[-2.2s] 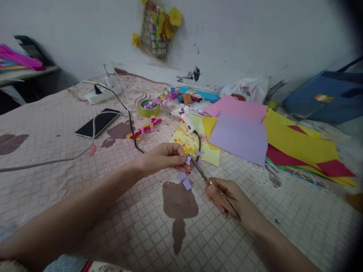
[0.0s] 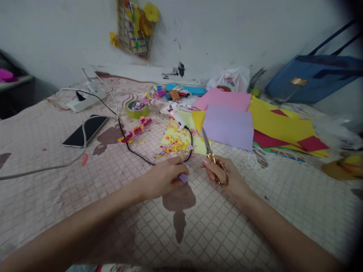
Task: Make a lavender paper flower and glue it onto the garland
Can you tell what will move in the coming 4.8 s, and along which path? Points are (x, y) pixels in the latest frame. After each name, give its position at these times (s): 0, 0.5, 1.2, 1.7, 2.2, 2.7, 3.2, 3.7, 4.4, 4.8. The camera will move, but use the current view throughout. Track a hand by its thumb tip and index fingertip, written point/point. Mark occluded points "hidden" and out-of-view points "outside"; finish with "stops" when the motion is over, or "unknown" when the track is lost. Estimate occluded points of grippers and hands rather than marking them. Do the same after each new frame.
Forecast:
gold-handled scissors: (212, 157) (206, 161) (205, 162) (204, 162) (211, 159) (210, 161) (208, 162) stops
small lavender paper square: (183, 178) (183, 173) (191, 170) (191, 170) (193, 168) (190, 167) (196, 170) stops
left hand: (183, 181)/(188, 178) (188, 177)/(189, 173) (194, 174)/(193, 164) (194, 172)/(192, 162) (196, 171)/(191, 174) (190, 166)/(192, 167) (190, 178)/(198, 176) (189, 173)/(201, 167) (197, 172)/(190, 179) (199, 176)/(190, 183)
right hand: (205, 159)/(205, 170) (199, 164)/(203, 179) (195, 170)/(198, 177) (194, 170)/(196, 177) (200, 164)/(207, 180) (201, 163)/(201, 175) (201, 170)/(203, 176) (201, 170)/(205, 179) (197, 171)/(200, 180) (199, 167)/(208, 185)

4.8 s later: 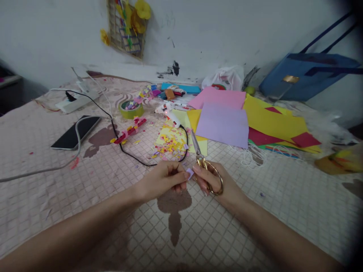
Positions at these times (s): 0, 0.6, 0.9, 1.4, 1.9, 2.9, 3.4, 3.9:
gold-handled scissors: (201, 162) (203, 161) (203, 163) (198, 173) (194, 174) (194, 176) (194, 174) (199, 162)
small lavender paper square: (190, 173) (187, 165) (188, 171) (179, 155) (177, 154) (176, 153) (176, 153) (185, 168)
left hand: (193, 176)/(185, 184) (188, 167)/(187, 171) (192, 172)/(188, 175) (180, 155)/(178, 159) (177, 151)/(175, 156) (177, 151)/(174, 155) (177, 153)/(174, 156) (187, 166)/(184, 170)
right hand: (194, 167)/(202, 185) (197, 162)/(196, 177) (191, 171)/(194, 176) (192, 171)/(192, 186) (186, 178)/(198, 190) (188, 177)/(199, 191) (190, 177)/(193, 190) (186, 171)/(188, 173)

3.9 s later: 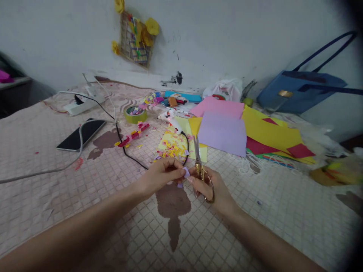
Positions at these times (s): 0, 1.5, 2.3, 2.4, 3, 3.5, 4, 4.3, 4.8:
gold-handled scissors: (200, 168) (204, 165) (201, 167) (202, 166) (200, 169) (202, 167) (196, 176) (195, 178) (194, 181)
small lavender paper square: (187, 173) (191, 168) (188, 175) (187, 173) (188, 176) (185, 172) (180, 160) (179, 159) (179, 156)
left hand: (189, 171)/(185, 175) (185, 167)/(183, 169) (190, 175)/(185, 179) (189, 174)/(184, 179) (191, 176)/(185, 180) (188, 170)/(184, 175) (182, 160)/(178, 163) (180, 158)/(176, 161) (179, 157)/(176, 159)
right hand: (188, 177)/(189, 179) (195, 173)/(197, 175) (191, 175)/(191, 180) (193, 171)/(194, 178) (191, 176)/(191, 179) (193, 172)/(194, 183) (192, 176)/(189, 189) (190, 179)/(188, 191) (187, 184)/(195, 195)

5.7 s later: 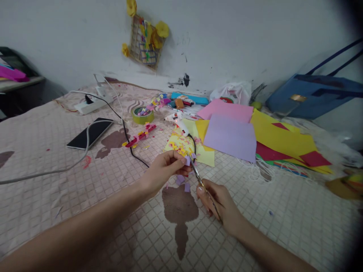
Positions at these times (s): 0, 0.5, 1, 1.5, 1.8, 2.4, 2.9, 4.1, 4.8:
gold-handled scissors: (202, 186) (203, 186) (203, 186) (203, 187) (202, 185) (202, 186) (202, 186) (212, 174) (212, 175)
small lavender paper square: (188, 161) (188, 161) (188, 160) (187, 161) (186, 160) (187, 160) (187, 160) (198, 184) (197, 182)
left hand: (189, 160)/(185, 163) (189, 161)/(185, 163) (190, 160)/(185, 163) (188, 160)/(184, 163) (188, 160)/(183, 163) (189, 160)/(184, 162) (188, 159)/(186, 163) (202, 180)/(198, 187) (200, 182)/(194, 187)
right hand: (197, 188)/(205, 202) (197, 188)/(204, 202) (196, 187)/(204, 202) (195, 190)/(202, 203) (197, 188)/(202, 203) (197, 186)/(200, 202) (195, 187)/(203, 202) (202, 182)/(203, 190) (201, 180)/(201, 187)

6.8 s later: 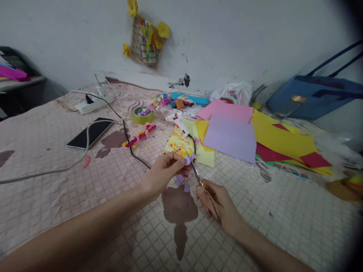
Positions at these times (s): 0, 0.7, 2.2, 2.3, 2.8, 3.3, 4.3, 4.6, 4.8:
gold-handled scissors: (202, 186) (203, 186) (201, 186) (201, 186) (212, 173) (211, 175) (204, 183) stops
small lavender paper square: (188, 160) (187, 160) (188, 160) (188, 160) (195, 185) (197, 185) (186, 159) stops
left hand: (188, 160)/(186, 164) (188, 160)/(184, 163) (188, 160)/(186, 164) (188, 160)/(186, 164) (198, 184)/(194, 188) (199, 186)/(198, 187) (189, 160)/(186, 163) stops
right hand: (195, 187)/(203, 202) (197, 186)/(204, 202) (195, 186)/(201, 202) (195, 186)/(201, 202) (200, 181)/(202, 187) (199, 182)/(201, 188) (196, 189)/(205, 201) (196, 188)/(208, 201) (197, 186)/(209, 201)

